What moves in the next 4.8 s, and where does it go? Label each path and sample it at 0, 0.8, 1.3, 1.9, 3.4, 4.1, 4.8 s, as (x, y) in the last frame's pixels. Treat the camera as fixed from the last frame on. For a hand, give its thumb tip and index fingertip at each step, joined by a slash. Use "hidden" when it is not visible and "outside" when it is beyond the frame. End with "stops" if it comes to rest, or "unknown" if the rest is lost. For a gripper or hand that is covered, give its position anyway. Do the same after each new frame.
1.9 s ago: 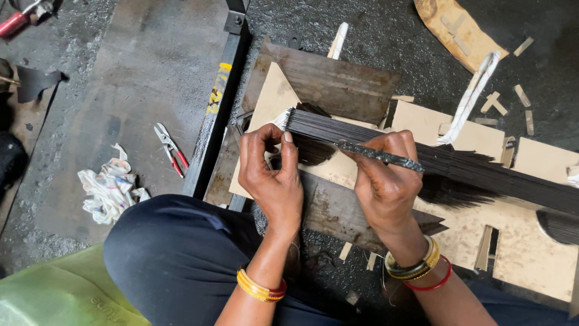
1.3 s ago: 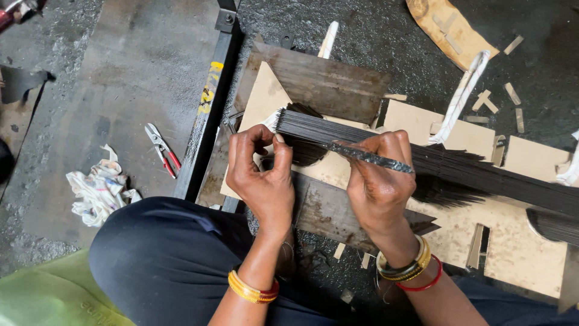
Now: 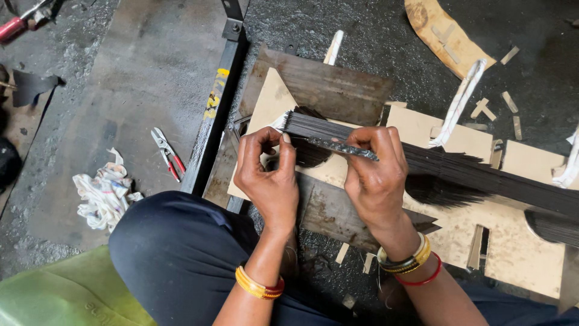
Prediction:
knife with dark wrapped handle: (335, 146) (518, 288) (449, 248) stops
left hand: (282, 138)/(276, 136) (273, 133)/(268, 137) (265, 124)/(261, 136) (269, 126)/(261, 141) (286, 132)/(271, 133) (301, 126)/(285, 133) (289, 130)/(271, 135)
right hand: (347, 151)/(341, 147) (441, 320)/(456, 304) (472, 234)/(493, 216) (465, 189)/(468, 192) (466, 186)/(466, 194) (476, 196)/(468, 189) (484, 203)/(491, 195)

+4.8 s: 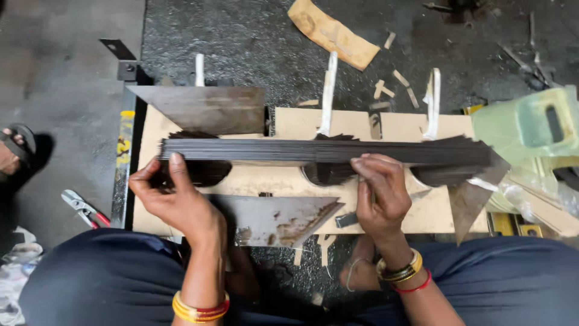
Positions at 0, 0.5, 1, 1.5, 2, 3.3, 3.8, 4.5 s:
rust-spotted trapezoid steel sheet: (262, 220) (262, 220) (262, 220) (262, 220) (247, 223) (376, 179) (364, 102) (324, 122)
left hand: (176, 156)/(161, 165) (166, 160)/(154, 169) (173, 162)/(156, 172) (148, 167)/(126, 163) (200, 217)/(206, 199) (328, 232)/(335, 208) (288, 198)/(274, 155) (276, 200)/(273, 159)
right hand: (362, 171)/(361, 163) (370, 171)/(379, 158) (351, 174)/(347, 162) (335, 195)/(330, 180) (275, 253)/(273, 200) (385, 197)/(388, 163) (371, 128)/(379, 111) (344, 141)/(342, 114)

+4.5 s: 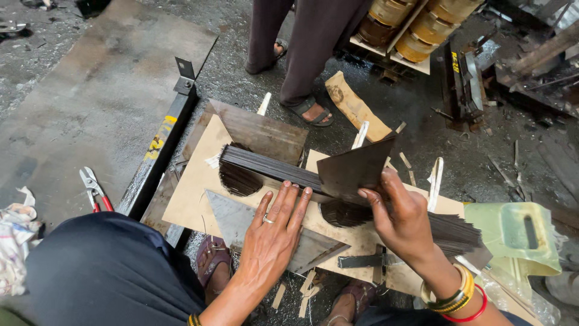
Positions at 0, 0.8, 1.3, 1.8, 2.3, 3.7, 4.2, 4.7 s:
rust-spotted trapezoid steel sheet: (355, 170) (277, 178) (282, 180) (282, 183) (280, 185) hidden hidden hidden
grey trapezoid steel sheet: (299, 246) (299, 246) (299, 246) (299, 246) (299, 246) (298, 255) (310, 262) (319, 265)
left hand: (293, 226)/(304, 189) (243, 180)/(253, 155) (238, 172)/(249, 157) (236, 175)/(248, 161) (236, 184)/(250, 164) (261, 273)/(284, 220) (259, 272)/(284, 220) (261, 273)/(288, 222)
right hand: (367, 190)/(372, 168) (316, 186)/(293, 165) (332, 197)/(328, 190) (325, 200)/(330, 191) (323, 204)/(330, 187) (341, 260)/(326, 242) (346, 263)/(331, 243) (337, 260)/(326, 243)

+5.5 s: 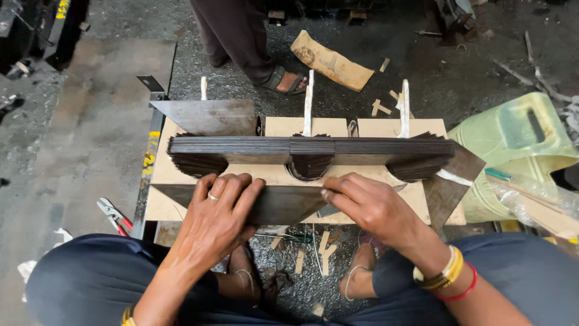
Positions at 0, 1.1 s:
knife with dark wrapped handle: (333, 208) (432, 172)
grey trapezoid steel sheet: (267, 203) (240, 121)
left hand: (247, 225)/(261, 177) (224, 150)/(213, 117)
right hand: (338, 207)/(329, 193) (431, 173)/(432, 157)

